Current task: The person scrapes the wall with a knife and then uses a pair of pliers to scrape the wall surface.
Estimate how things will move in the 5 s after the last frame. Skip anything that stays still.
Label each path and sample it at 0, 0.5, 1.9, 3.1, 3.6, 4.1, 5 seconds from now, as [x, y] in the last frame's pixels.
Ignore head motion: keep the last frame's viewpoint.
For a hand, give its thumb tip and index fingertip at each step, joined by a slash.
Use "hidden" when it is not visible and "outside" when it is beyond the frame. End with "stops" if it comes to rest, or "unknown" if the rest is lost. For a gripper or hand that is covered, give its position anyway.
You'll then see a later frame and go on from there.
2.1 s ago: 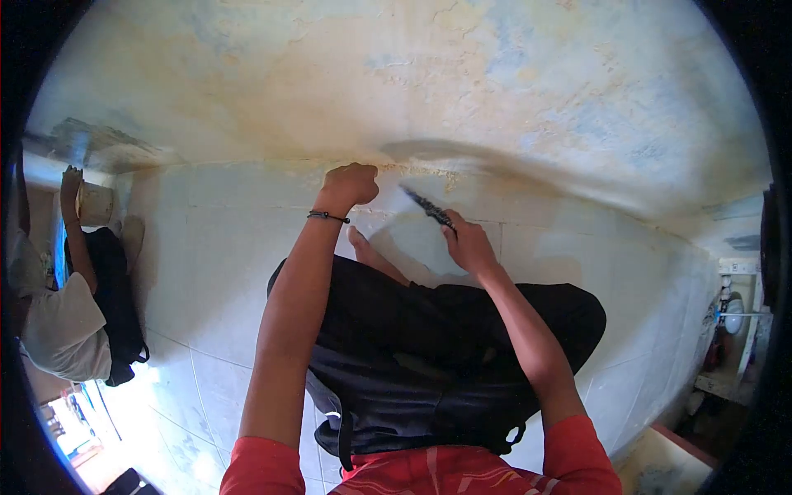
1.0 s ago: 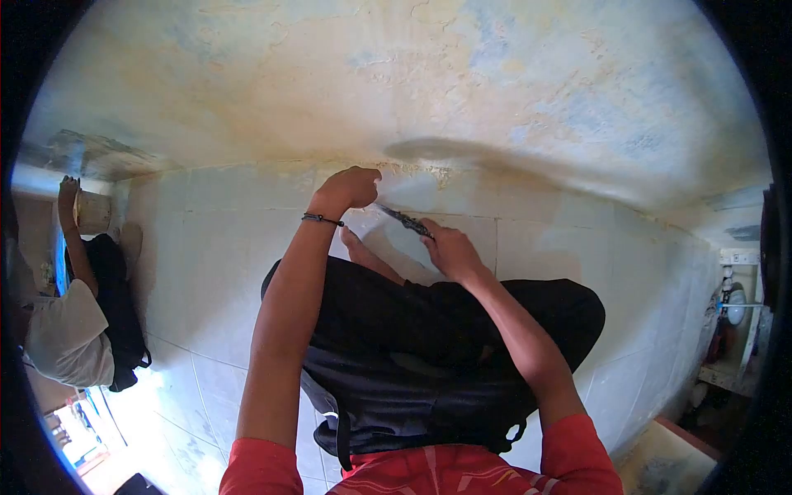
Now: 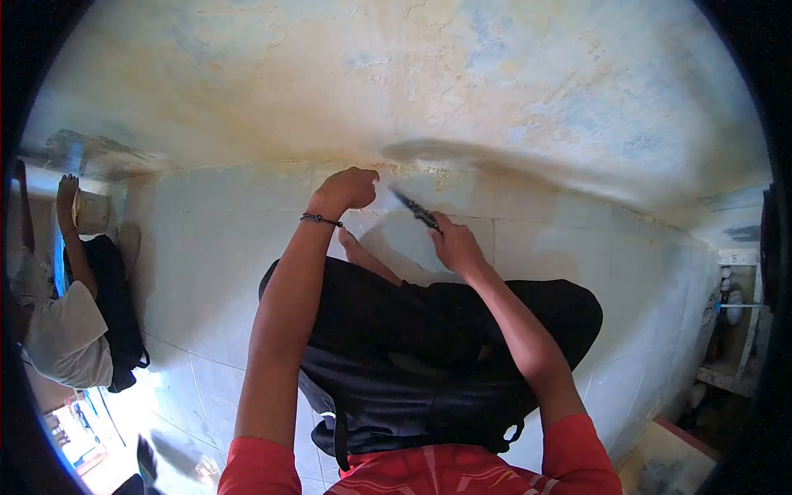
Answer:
black folding knife: [420, 213] [403, 222] [404, 218] [394, 219] [398, 217] [406, 204] [402, 208]
left hand: [369, 187]/[374, 182] [369, 188]/[374, 184] [373, 186]/[378, 182] [373, 186]/[378, 181] [372, 184]/[377, 179] [370, 182]/[375, 177] [348, 162]/[355, 155]
right hand: [435, 230]/[439, 213] [421, 241]/[422, 224] [421, 235]/[422, 220] [409, 233]/[409, 216] [411, 233]/[410, 217] [416, 224]/[419, 210] [414, 227]/[417, 208]

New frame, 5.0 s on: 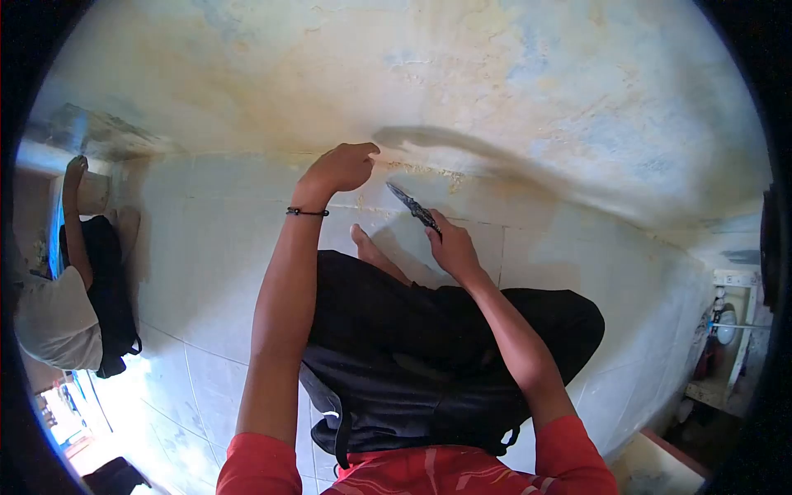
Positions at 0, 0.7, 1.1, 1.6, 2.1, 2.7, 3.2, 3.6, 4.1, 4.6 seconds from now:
black folding knife: [417, 209] [399, 187] [400, 188] [393, 208] [393, 202] [406, 183] [404, 185] [391, 192] [401, 183] [401, 182]
right hand: [429, 229]/[432, 210] [413, 204]/[413, 186] [414, 207]/[415, 188] [408, 225]/[406, 205] [406, 215]/[405, 197] [425, 205]/[420, 186] [428, 207]/[416, 187] [415, 215]/[402, 193] [422, 211]/[410, 189] [421, 209]/[410, 189]

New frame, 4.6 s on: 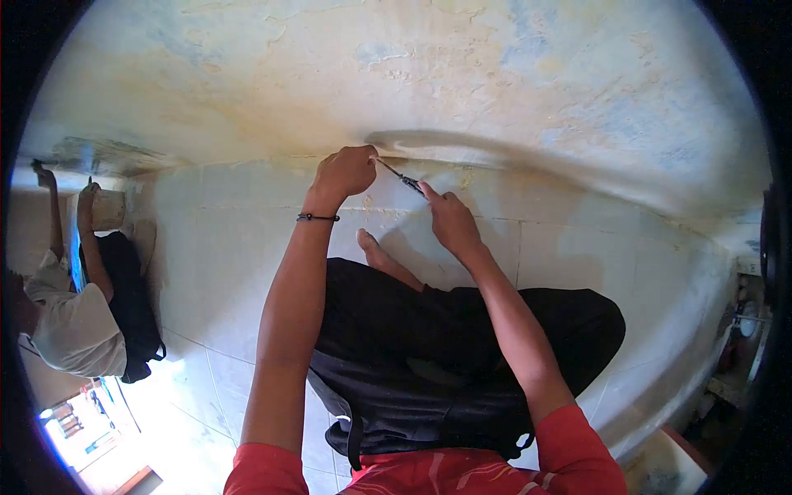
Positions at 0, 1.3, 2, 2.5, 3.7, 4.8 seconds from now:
black folding knife: [408, 181] [420, 181] [418, 188] [415, 194] [420, 188] [392, 202]
right hand: [431, 208]/[418, 187] [439, 208]/[431, 184] [436, 214]/[428, 192] [438, 212]/[431, 189] [444, 212]/[436, 190] [413, 229]/[399, 204]

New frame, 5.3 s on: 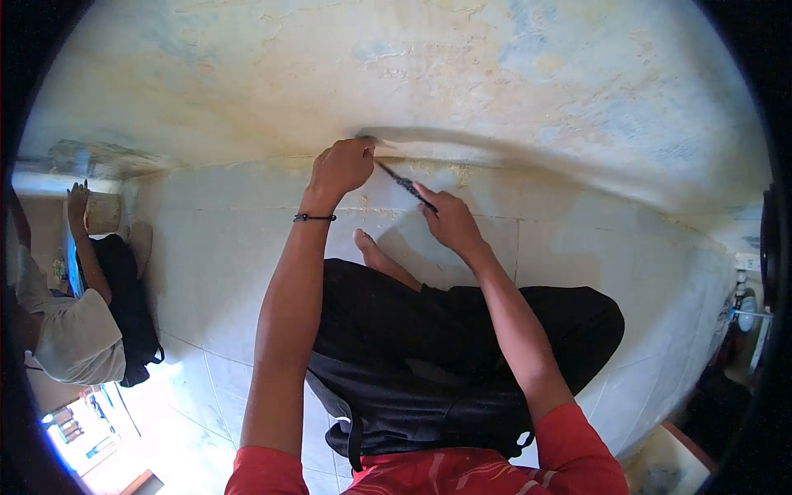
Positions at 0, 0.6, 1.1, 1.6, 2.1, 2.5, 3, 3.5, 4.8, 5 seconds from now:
black folding knife: [406, 184] [434, 200] [516, 231] [554, 231] [561, 238] [537, 231] [493, 235] [505, 221] [507, 202] [492, 236]
left hand: [366, 150]/[368, 149] [373, 162]/[373, 160] [450, 220]/[448, 207] [552, 230]/[547, 211] [527, 235]/[522, 209] [410, 227]/[396, 204] [433, 220]/[423, 200] stops
right hand: [418, 212]/[412, 187] [459, 223]/[454, 210] [525, 248]/[533, 243] [556, 244]/[569, 241] [567, 255]/[576, 255] [550, 238]/[558, 239] [513, 244]/[511, 239] [522, 233]/[520, 225] [521, 218]/[522, 214] [511, 240]/[508, 232]

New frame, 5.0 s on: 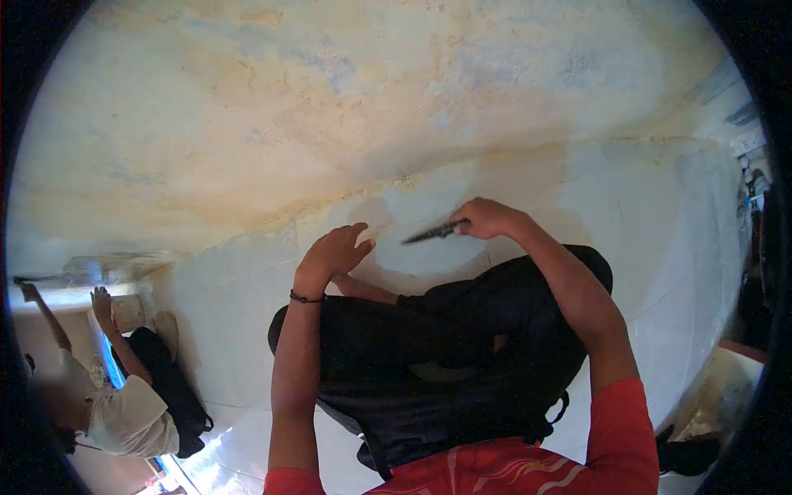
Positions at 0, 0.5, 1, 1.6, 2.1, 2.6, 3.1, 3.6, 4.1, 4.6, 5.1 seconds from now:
black folding knife: [438, 231] [461, 203] [460, 207] [514, 172] [501, 173] [517, 173] [484, 183] [534, 170] [533, 172] [506, 179] [491, 184]
right hand: [456, 229]/[453, 223] [479, 202]/[482, 198] [480, 204]/[479, 200] [525, 173]/[531, 177] [511, 175]/[523, 175] [523, 192]/[532, 192] [494, 202]/[502, 200] [533, 187]/[539, 187] [531, 190]/[539, 194] [510, 197]/[521, 193] [491, 201]/[506, 194]

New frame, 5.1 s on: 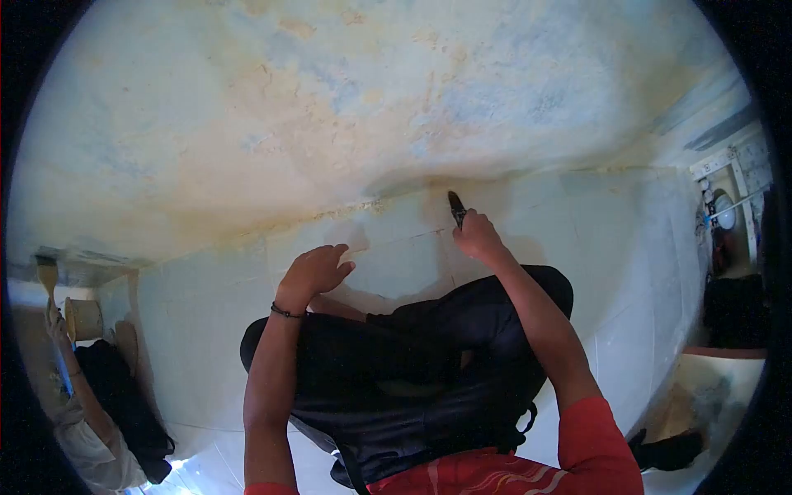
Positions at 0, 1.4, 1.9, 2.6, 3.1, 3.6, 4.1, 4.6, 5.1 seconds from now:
black folding knife: [458, 210] [423, 221] [400, 228] [391, 232] [393, 232] [408, 228] [403, 222] [411, 216] [414, 216]
left hand: [352, 264]/[344, 248] [354, 266]/[345, 252] [352, 265]/[344, 250] [352, 265]/[344, 251] [351, 266]/[343, 251] [353, 247]/[344, 235] [363, 252]/[356, 241] stops
right hand: [457, 226]/[472, 220] [423, 234]/[434, 237] [402, 245]/[411, 241] [401, 244]/[411, 240] [406, 243]/[415, 240] [419, 235]/[427, 231] [408, 228]/[426, 230] [418, 222]/[433, 225] [420, 220]/[434, 222]

